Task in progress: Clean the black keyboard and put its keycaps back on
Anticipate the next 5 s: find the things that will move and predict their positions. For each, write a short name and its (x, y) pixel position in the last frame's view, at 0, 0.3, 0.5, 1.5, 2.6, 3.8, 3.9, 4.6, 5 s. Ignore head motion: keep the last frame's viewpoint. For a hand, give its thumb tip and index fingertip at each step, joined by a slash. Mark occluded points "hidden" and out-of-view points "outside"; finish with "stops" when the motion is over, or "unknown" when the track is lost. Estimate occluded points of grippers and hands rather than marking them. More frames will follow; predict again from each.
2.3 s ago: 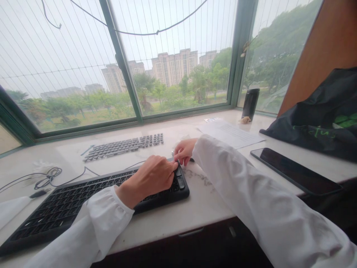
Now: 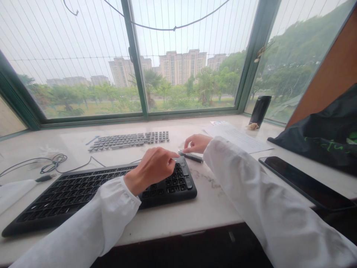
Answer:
dark grey keycap puller tool: (191, 156) (191, 156) (192, 157) (179, 144) (179, 139) (195, 154) stops
left hand: (170, 160)/(179, 159) (168, 166)/(185, 167) (168, 161)/(178, 161) (175, 153)/(173, 150) (179, 154)/(176, 152) (174, 160)/(169, 162) (174, 160)/(169, 162) (174, 160)/(171, 161) (174, 161)/(172, 160)
right hand: (184, 153)/(186, 151) (187, 151)/(189, 150) (187, 160)/(192, 155) (183, 144)/(182, 141) (171, 139)/(177, 147) (184, 162)/(191, 160) (184, 162)/(191, 160) (185, 163)/(186, 158) (189, 165)/(186, 158)

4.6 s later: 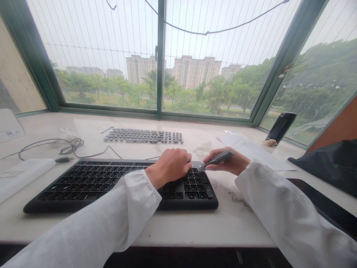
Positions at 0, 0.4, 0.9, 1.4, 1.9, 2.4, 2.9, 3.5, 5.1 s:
dark grey keycap puller tool: (218, 159) (220, 160) (219, 162) (216, 161) (210, 161) (218, 158) (213, 161) (213, 163) hidden

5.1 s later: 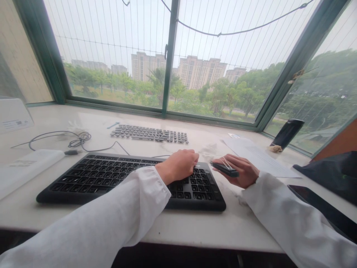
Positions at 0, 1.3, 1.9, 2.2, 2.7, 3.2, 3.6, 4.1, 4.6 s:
dark grey keycap puller tool: hidden (225, 168) (231, 172) (225, 168) (224, 175) (224, 169) (221, 170) (227, 170) (223, 166)

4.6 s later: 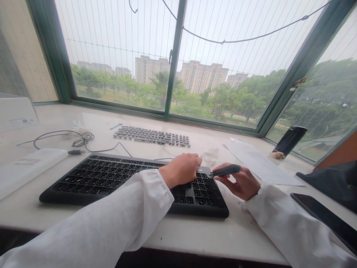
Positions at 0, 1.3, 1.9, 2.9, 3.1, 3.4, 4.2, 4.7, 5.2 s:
dark grey keycap puller tool: (226, 170) (223, 169) (222, 173) (223, 182) (223, 186) (230, 175) (223, 186) (224, 176) (224, 169)
left hand: (197, 167)/(196, 169) (200, 169)/(196, 168) (206, 184)/(196, 170) stops

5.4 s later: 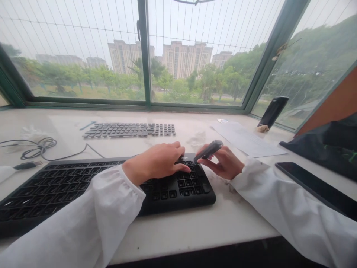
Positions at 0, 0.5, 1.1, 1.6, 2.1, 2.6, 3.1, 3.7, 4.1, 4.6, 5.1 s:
dark grey keycap puller tool: (209, 151) (207, 160) (221, 149) (216, 146) (215, 137) hidden hidden hidden (220, 154) hidden hidden
small black keycap: (182, 122) (182, 122) (182, 122) (182, 122) (182, 122) (182, 122) (182, 122) (183, 122) (188, 143) (195, 162) (195, 161)
left hand: (189, 170)/(181, 158) (189, 170)/(181, 159) (190, 170)/(181, 159) (190, 170)/(180, 160) (189, 170)/(180, 158) (190, 169)/(180, 157) (180, 153)/(174, 152) (176, 145)/(170, 151) (179, 145)/(173, 152) (183, 148)/(174, 157) (183, 148)/(174, 157)
right hand: (198, 161)/(198, 159) (197, 166)/(196, 163) (204, 156)/(202, 155) (203, 154)/(204, 155) (215, 142)/(219, 144) (213, 141)/(220, 145) (185, 123)/(186, 119) (182, 122)/(184, 120) (189, 142)/(189, 143) (194, 161)/(196, 164) (192, 162)/(195, 162)

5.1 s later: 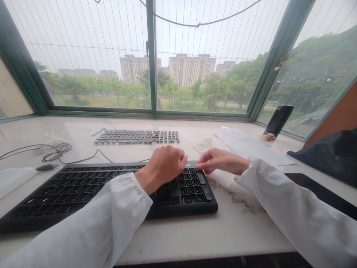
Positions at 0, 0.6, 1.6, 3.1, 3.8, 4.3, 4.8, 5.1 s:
left hand: (187, 155)/(178, 164) (186, 156)/(177, 165) (185, 155)/(177, 164) (194, 173)/(197, 176) (194, 173)/(199, 172) (193, 171)/(198, 171) (192, 170)/(198, 172) (192, 170)/(197, 174)

